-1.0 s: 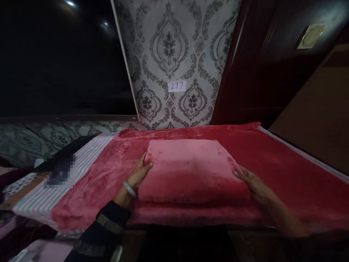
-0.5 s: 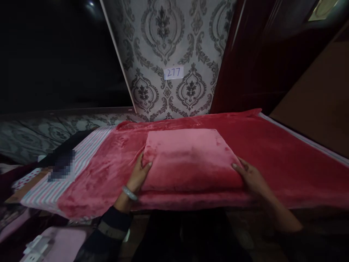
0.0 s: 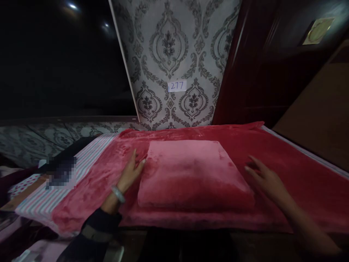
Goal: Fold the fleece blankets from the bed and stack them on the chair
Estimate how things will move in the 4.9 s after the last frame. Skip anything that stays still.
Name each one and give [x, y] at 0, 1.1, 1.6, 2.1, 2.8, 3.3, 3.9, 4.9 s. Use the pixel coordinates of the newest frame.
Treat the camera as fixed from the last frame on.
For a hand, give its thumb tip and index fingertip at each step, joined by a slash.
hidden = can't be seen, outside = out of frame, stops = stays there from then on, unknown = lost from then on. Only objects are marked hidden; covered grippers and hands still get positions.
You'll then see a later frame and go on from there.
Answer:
left hand: [146, 160]/[141, 150] [159, 145]/[156, 144] [162, 143]/[160, 145] unknown
right hand: [241, 165]/[243, 155] [215, 145]/[218, 143] unknown

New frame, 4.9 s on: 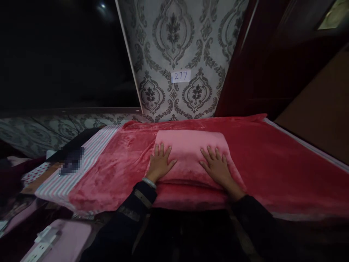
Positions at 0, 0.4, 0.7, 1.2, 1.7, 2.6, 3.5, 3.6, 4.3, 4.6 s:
left hand: [175, 161]/[170, 148] [172, 138]/[171, 131] [174, 139]/[170, 133] [167, 136]/[163, 132] [195, 157]/[192, 143] [190, 177]/[192, 164] [176, 179]/[170, 165] [175, 179]/[170, 165] [171, 176]/[170, 163] [209, 191]/[214, 172]
right hand: [201, 162]/[201, 151] [209, 133]/[209, 128] [204, 139]/[205, 135] [205, 139]/[206, 135] [191, 151]/[184, 143] [176, 151]/[171, 143] [157, 149]/[155, 141] [156, 148]/[154, 141] [180, 155]/[176, 146] [202, 149]/[198, 141]

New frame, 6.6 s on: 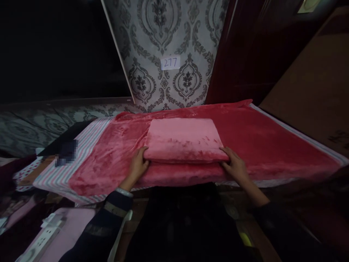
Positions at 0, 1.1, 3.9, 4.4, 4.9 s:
folded pink fleece blanket: [184, 140] [183, 144] [194, 133] outside hidden
left hand: [146, 161]/[148, 148] [147, 153]/[141, 146] unknown
right hand: [221, 161]/[219, 149] [223, 155]/[225, 149] [211, 140]/[216, 133] unknown

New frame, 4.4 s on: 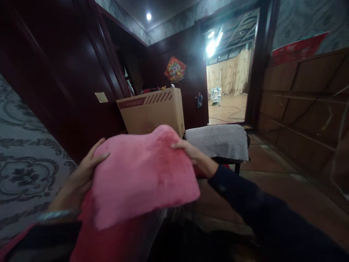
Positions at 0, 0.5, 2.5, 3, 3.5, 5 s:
folded pink fleece blanket: [143, 173] [219, 137] stops
left hand: [111, 151]/[106, 139] [191, 126]/[186, 120] [205, 115]/[202, 111] [221, 119]/[216, 121] [192, 122]/[190, 121] [190, 119]/[188, 123]

